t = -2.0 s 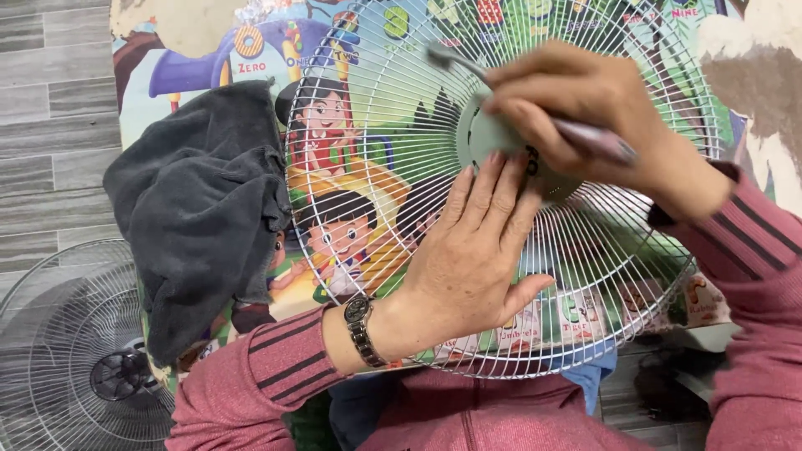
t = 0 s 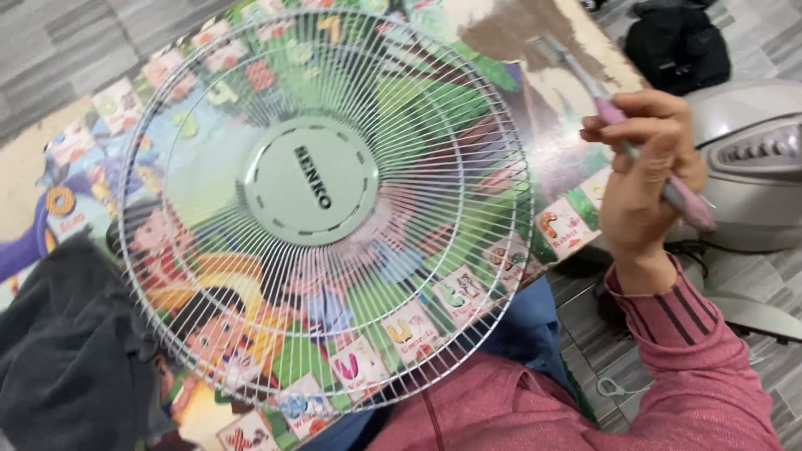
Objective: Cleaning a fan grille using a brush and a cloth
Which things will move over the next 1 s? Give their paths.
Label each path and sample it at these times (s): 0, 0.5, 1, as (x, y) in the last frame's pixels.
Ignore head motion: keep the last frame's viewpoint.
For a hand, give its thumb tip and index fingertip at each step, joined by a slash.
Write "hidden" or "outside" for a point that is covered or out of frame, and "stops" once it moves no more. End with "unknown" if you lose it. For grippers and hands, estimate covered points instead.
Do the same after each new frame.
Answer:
pink and grey toothbrush: (623, 132) (596, 139) (542, 153)
right hand: (660, 138)/(609, 138) (619, 155)/(593, 143) (556, 161)/(543, 134)

